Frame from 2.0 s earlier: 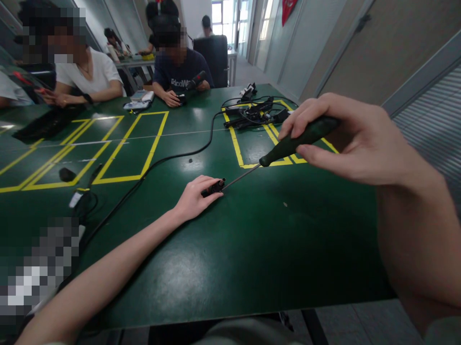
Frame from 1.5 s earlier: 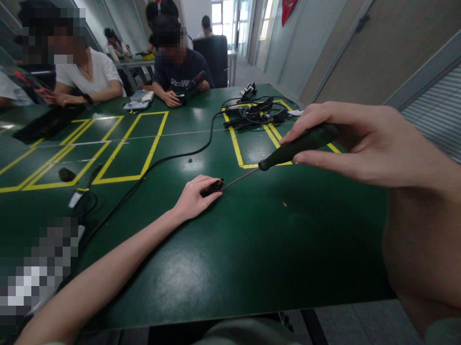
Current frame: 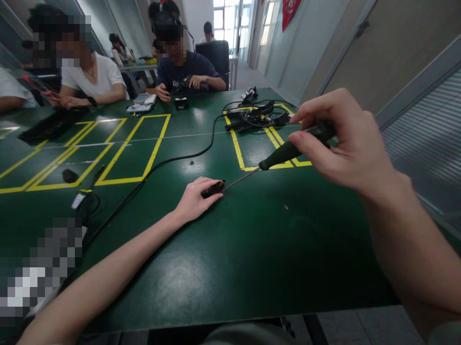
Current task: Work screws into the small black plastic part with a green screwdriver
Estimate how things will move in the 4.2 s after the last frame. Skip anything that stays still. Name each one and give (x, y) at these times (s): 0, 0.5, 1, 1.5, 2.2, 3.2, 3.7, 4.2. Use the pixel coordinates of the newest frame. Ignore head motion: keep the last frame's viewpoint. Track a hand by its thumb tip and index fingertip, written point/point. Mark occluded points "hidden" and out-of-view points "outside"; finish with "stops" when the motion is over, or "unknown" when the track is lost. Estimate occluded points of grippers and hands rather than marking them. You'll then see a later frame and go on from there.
right hand: (289, 138)/(290, 132) (303, 136)/(289, 136) (304, 135)/(291, 131) (288, 139)/(291, 134) (295, 136)/(286, 133) (303, 142)/(287, 138) (291, 141)/(289, 138) (300, 142)/(286, 142)

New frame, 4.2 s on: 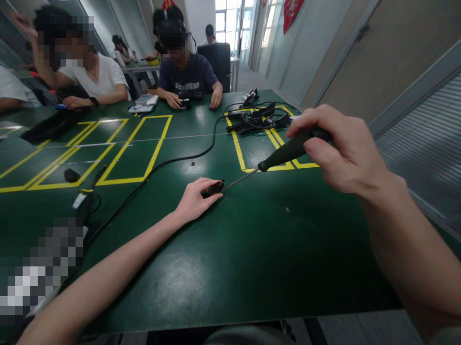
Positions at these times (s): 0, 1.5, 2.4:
right hand: (302, 145)/(287, 145) (290, 146)/(291, 144) (286, 149)/(280, 142)

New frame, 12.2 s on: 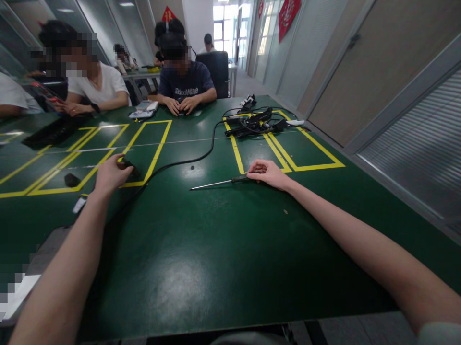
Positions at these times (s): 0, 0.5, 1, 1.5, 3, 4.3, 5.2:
green-handled screwdriver: (232, 180) (232, 180) (232, 180) hidden (283, 148) (275, 155) (258, 152)
small black plastic part: (128, 167) (129, 168) (128, 166) (177, 163) (224, 204) stops
left hand: (133, 167)/(125, 156) (140, 175)/(126, 165) (140, 170)/(131, 167) (186, 174)/(179, 165) (233, 213)/(224, 206) (231, 211)/(224, 207) (232, 208)/(223, 205)

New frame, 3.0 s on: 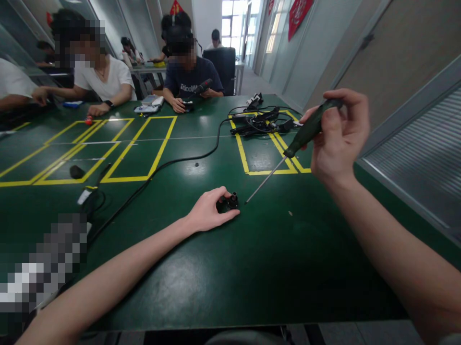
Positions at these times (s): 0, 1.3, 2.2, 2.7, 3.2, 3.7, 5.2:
green-handled screwdriver: (294, 148) (289, 153) (271, 150) (270, 144) (269, 147) (270, 145) (276, 148)
small black plastic part: (228, 202) (227, 202) (227, 200) (222, 194) stops
left hand: (237, 212)/(228, 204) (235, 210)/(228, 205) (236, 207)/(226, 203) (230, 200)/(224, 197) stops
right hand: (329, 111)/(323, 101) (321, 133)/(314, 112) (286, 123)/(276, 92) (269, 121)/(273, 93) (282, 120)/(272, 96) (272, 119)/(273, 99) (280, 121)/(283, 120)

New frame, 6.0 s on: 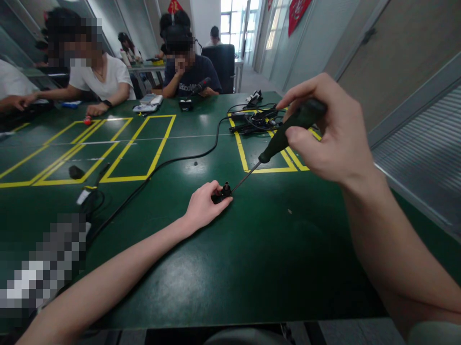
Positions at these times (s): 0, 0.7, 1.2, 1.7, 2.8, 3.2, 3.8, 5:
green-handled screwdriver: (274, 147) (273, 145) (273, 144) (274, 146) (294, 148) (272, 168) (274, 145) (266, 142)
left hand: (229, 199)/(221, 197) (229, 199)/(220, 197) (228, 199)/(220, 197) (229, 199)/(220, 197) (228, 205)/(226, 181) (229, 203)/(225, 193) stops
right hand: (274, 123)/(280, 122) (277, 130)/(282, 116) (273, 125)/(283, 120) (272, 126)/(287, 124) (257, 160)/(293, 160) (254, 178)/(264, 166) (259, 127)/(271, 135) (248, 147)/(270, 108)

